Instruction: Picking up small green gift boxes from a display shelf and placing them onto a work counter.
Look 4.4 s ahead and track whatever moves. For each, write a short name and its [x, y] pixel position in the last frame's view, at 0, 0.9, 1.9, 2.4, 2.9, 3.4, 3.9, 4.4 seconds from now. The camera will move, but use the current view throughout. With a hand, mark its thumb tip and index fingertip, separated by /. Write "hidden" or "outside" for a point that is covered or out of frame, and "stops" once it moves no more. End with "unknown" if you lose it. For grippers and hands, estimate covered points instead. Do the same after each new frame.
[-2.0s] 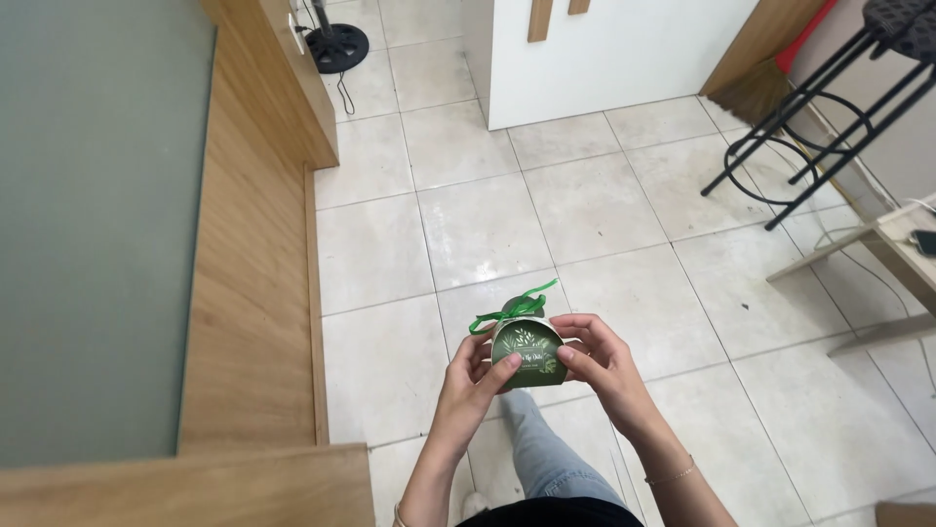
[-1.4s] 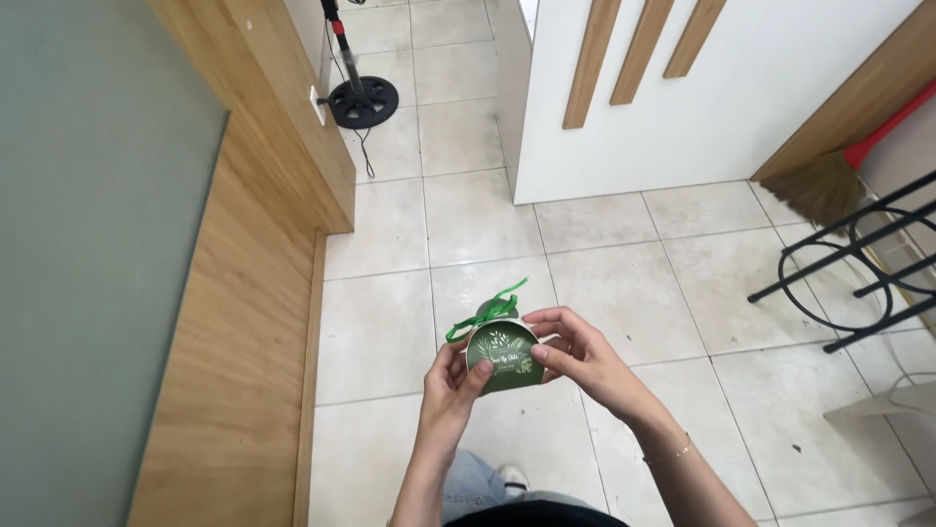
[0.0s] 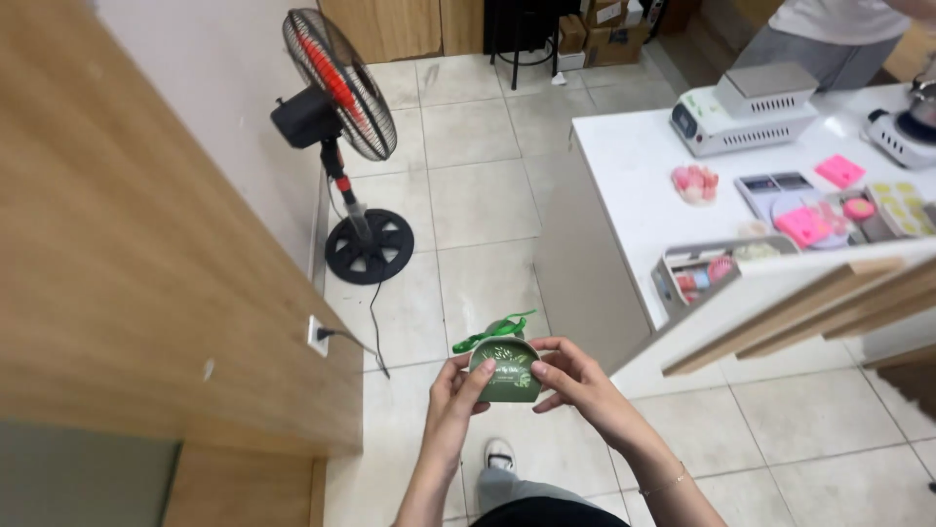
small green gift box with ribbon: [503, 366] [481, 89] outside outside outside outside outside outside
left hand: [486, 363]/[483, 358] [471, 78]/[480, 87] outside outside outside outside outside outside
right hand: [537, 364]/[526, 349] [499, 83]/[499, 86] outside outside outside outside outside outside

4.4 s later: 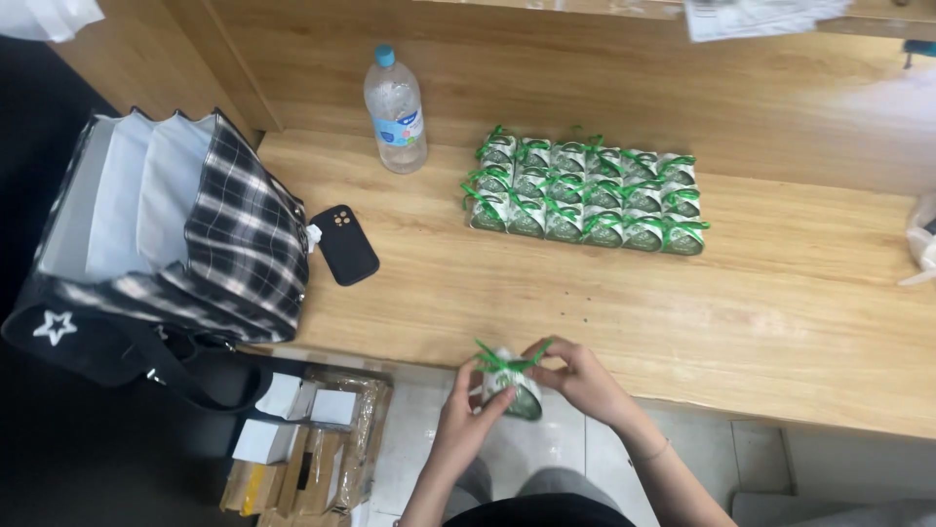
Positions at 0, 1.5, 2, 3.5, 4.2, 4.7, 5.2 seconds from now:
small green gift box with ribbon: [510, 385] [485, 249] [482, 235] hidden hidden hidden hidden
left hand: [513, 392]/[491, 360] [452, 424]/[430, 415] [449, 419]/[427, 410] outside outside outside unknown
right hand: [530, 373]/[523, 363] [493, 248]/[490, 240] [490, 240]/[486, 213] outside outside outside unknown

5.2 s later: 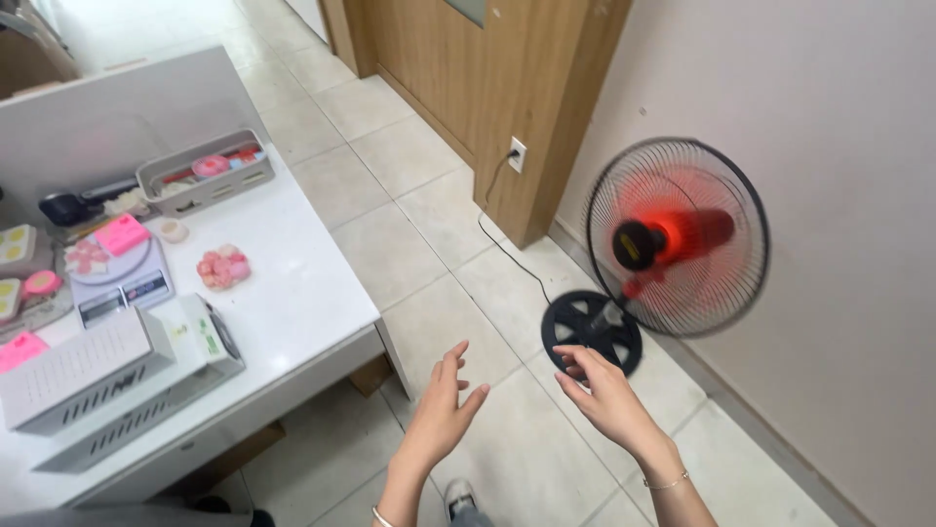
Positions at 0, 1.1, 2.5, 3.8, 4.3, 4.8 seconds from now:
left hand: [487, 386]/[462, 342] [420, 103]/[398, 111] outside outside outside outside
right hand: [557, 376]/[555, 353] [465, 84]/[461, 78] outside outside outside outside

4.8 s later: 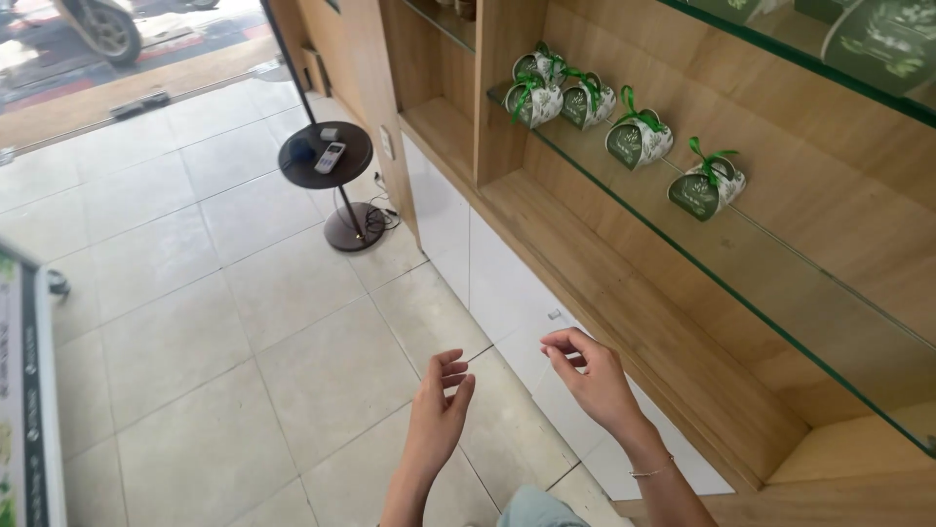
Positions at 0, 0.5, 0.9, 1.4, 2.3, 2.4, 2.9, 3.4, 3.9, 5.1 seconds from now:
small green gift box with ribbon: [534, 101] [534, 101] [534, 101] [567, 108] [559, 133] [554, 146] [568, 241] outside outside hidden
left hand: [469, 375]/[460, 356] [494, 271]/[489, 251] [504, 167]/[502, 151] [535, 120]/[548, 92] [528, 151]/[553, 126] [522, 158]/[548, 134] [534, 246]/[565, 230] [558, 526]/[612, 526] outside unknown
right hand: [549, 350]/[543, 346] [571, 217]/[568, 209] [570, 140]/[592, 105] [577, 124]/[605, 104] [564, 139]/[590, 132] [554, 148]/[584, 142] [569, 234]/[604, 234] outside outside unknown

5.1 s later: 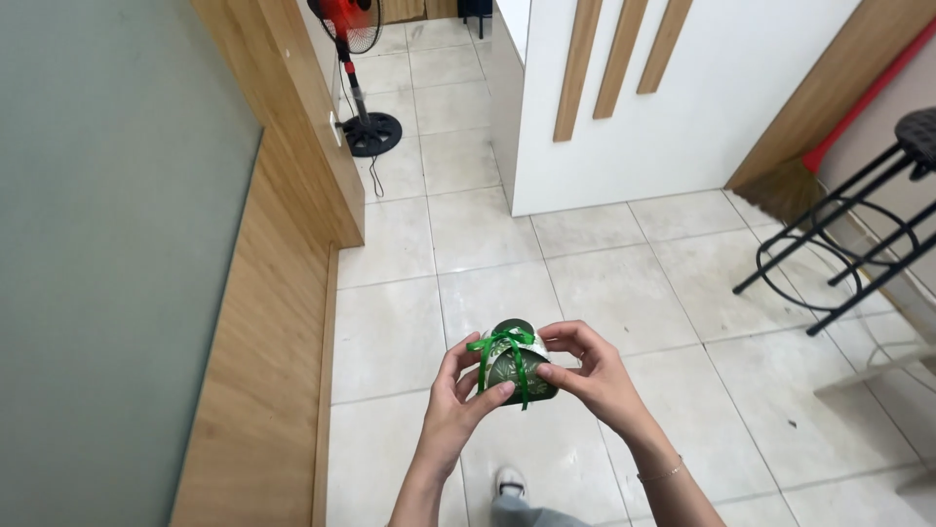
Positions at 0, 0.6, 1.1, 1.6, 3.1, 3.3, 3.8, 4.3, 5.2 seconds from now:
small green gift box with ribbon: [515, 365] [485, 187] [443, 77] [439, 15] outside outside outside outside outside
left hand: [508, 387]/[478, 338] [479, 192]/[466, 182] [438, 74]/[432, 72] [436, 13]/[431, 13] outside outside outside outside outside
right hand: [538, 369]/[539, 337] [495, 161]/[488, 158] [444, 60]/[442, 64] outside/[441, 7] outside outside outside outside outside

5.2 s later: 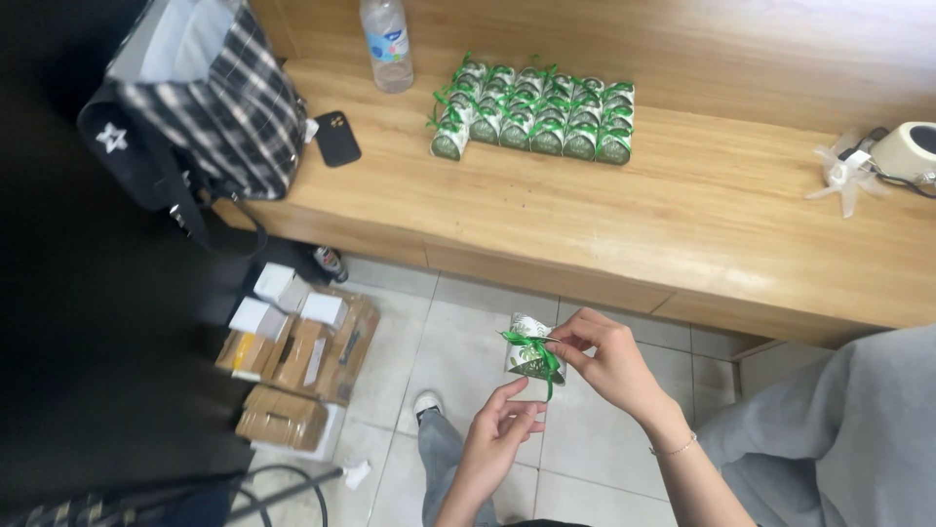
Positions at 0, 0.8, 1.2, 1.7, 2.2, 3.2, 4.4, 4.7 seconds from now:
small green gift box with ribbon: [535, 350] [486, 161] [479, 146] [476, 150] [475, 146] [472, 125] hidden hidden
left hand: [531, 408]/[527, 382] [458, 210]/[449, 194] [452, 137]/[449, 109] [454, 152]/[451, 129] [452, 149]/[448, 127] [456, 150]/[428, 116] [452, 518]/outside outside
right hand: [551, 346]/[549, 341] [497, 156]/[498, 152] [486, 143]/[489, 142] [484, 151]/[484, 147] [482, 147]/[481, 143] [479, 129]/[479, 121] [425, 444]/[416, 448] outside

